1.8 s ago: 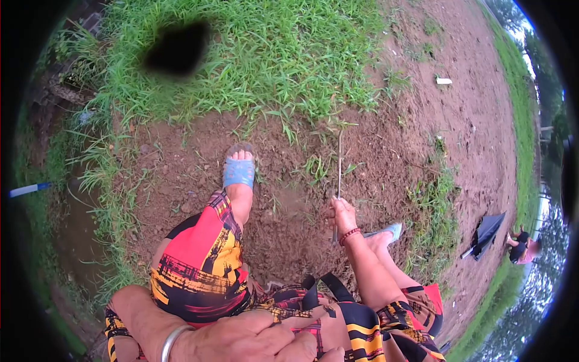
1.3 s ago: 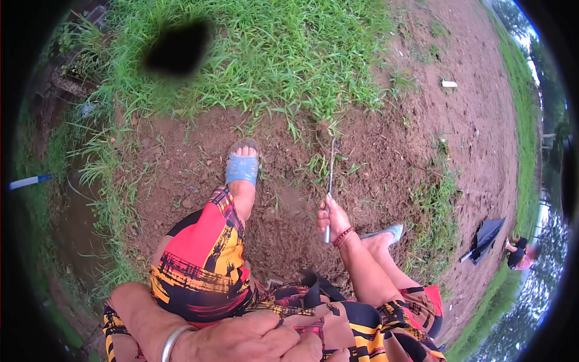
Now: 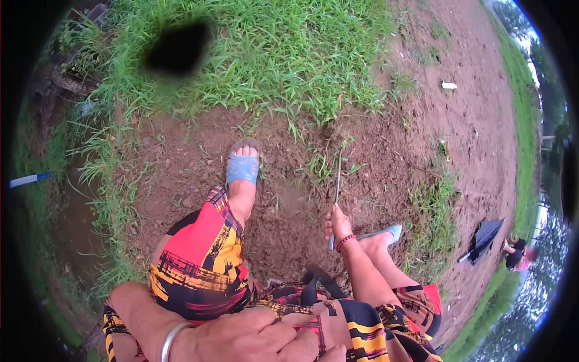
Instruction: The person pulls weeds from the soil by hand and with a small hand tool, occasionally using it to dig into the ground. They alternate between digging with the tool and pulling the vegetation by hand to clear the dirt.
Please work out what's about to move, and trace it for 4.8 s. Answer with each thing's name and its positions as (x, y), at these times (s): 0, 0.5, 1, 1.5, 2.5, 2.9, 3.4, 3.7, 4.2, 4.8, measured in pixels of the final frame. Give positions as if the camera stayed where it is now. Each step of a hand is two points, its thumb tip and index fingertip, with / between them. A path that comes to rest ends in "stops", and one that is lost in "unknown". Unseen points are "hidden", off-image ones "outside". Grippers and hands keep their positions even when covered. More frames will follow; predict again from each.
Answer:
small metal hand hoe: (337, 195) (346, 167) (364, 171) (355, 195) (358, 210) (374, 179) (354, 194) (366, 172) (358, 214) (400, 206)
right hand: (336, 203)/(329, 215) (343, 175)/(336, 188) (360, 179)/(352, 191) (354, 210)/(345, 221) (357, 219)/(350, 233) (362, 192)/(359, 197) (350, 207)/(348, 215) (360, 180)/(353, 191) (356, 226)/(351, 233) (398, 218)/(400, 225)

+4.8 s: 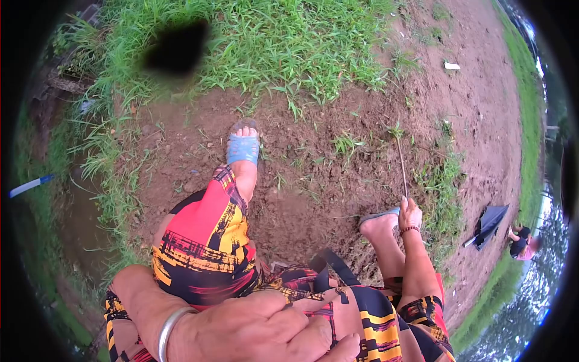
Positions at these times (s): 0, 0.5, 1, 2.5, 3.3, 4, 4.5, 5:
small metal hand hoe: (404, 185) (383, 189) (374, 128) (379, 191) (395, 193) (405, 196) (403, 187) (443, 215)
right hand: (403, 197)/(405, 205) (386, 201)/(391, 206) (366, 139)/(364, 148) (383, 203)/(388, 208) (396, 206)/(402, 211) (405, 209)/(408, 214) (407, 199)/(411, 206) (445, 230)/(446, 238)

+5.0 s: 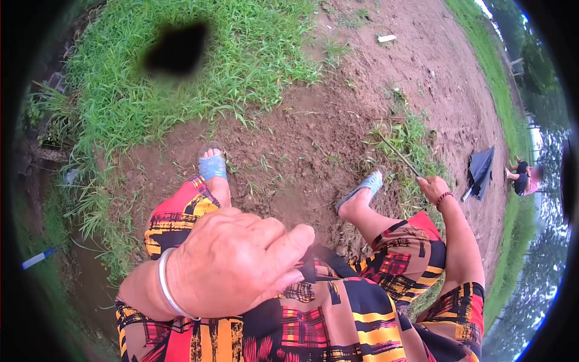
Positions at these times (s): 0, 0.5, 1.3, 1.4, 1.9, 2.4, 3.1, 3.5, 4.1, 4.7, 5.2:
small metal hand hoe: (412, 167) (434, 158) (382, 158) (383, 148) (339, 108) (342, 104) (379, 133) (361, 141) (366, 110) (345, 123) (355, 120)
thin brown twig: hidden hidden hidden hidden hidden hidden (391, 122) (368, 134) (392, 147) (392, 114) (389, 133)
uprooted green weed tuft: hidden hidden (348, 109) (348, 109) (348, 109) (348, 109) (348, 109) (348, 109) (393, 147) hidden hidden
left hand: (288, 276)/(303, 233) (294, 213)/(290, 182) (362, 183)/(354, 173) (376, 170)/(364, 164) (341, 118)/(340, 124) (340, 110)/(338, 119) (379, 138)/(377, 149) (360, 145)/(361, 154) (363, 115)/(357, 126) (343, 130)/(332, 141) (352, 123)/(345, 138)
right hand: (419, 179)/(425, 188) (436, 183)/(429, 197) (384, 172)/(379, 176) (384, 166)/(380, 167) (393, 119)/(393, 119) (389, 125)/(388, 127) (391, 126)/(385, 133) (370, 137)/(366, 145) (393, 153)/(394, 163) (393, 121)/(386, 132) (388, 134)/(382, 140)

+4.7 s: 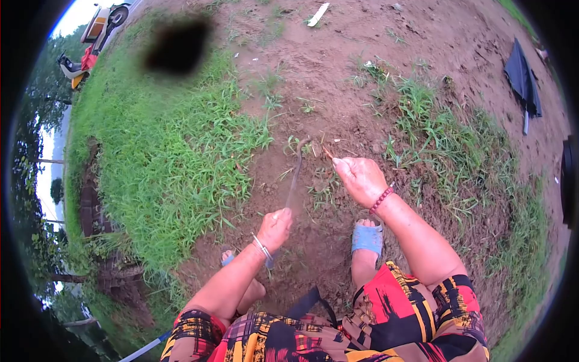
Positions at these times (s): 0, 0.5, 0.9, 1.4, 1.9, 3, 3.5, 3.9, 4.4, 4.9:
small metal hand hoe: (290, 195) (294, 191) (290, 195) (286, 198) (276, 212) (272, 221) (263, 222) (255, 198) (229, 182) (251, 183)
thin brown twig: (329, 155) (369, 151) (320, 159) (362, 151) (386, 151) hidden (370, 130) stops
left hand: (289, 209)/(286, 226) (289, 200)/(290, 221) (289, 207)/(288, 223) (282, 210)/(283, 230) (282, 218)/(283, 225) (276, 229)/(278, 234) (272, 244)/(270, 247) (262, 217)/(259, 222) (242, 206)/(240, 211) (257, 196)/(256, 202)
right hand: (337, 162)/(344, 175) (369, 152)/(371, 160) (325, 168)/(334, 181) (364, 161)/(369, 162) (399, 148)/(400, 149) (356, 126)/(360, 123) (350, 248)/(357, 249) (340, 259)/(341, 253) stops

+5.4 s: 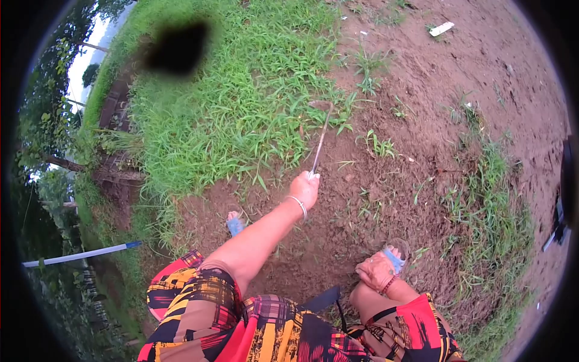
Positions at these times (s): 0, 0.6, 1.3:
small metal hand hoe: (318, 156) (303, 132) (315, 145)
left hand: (317, 175)/(312, 182) (306, 156)/(304, 163) (319, 168)/(316, 176)

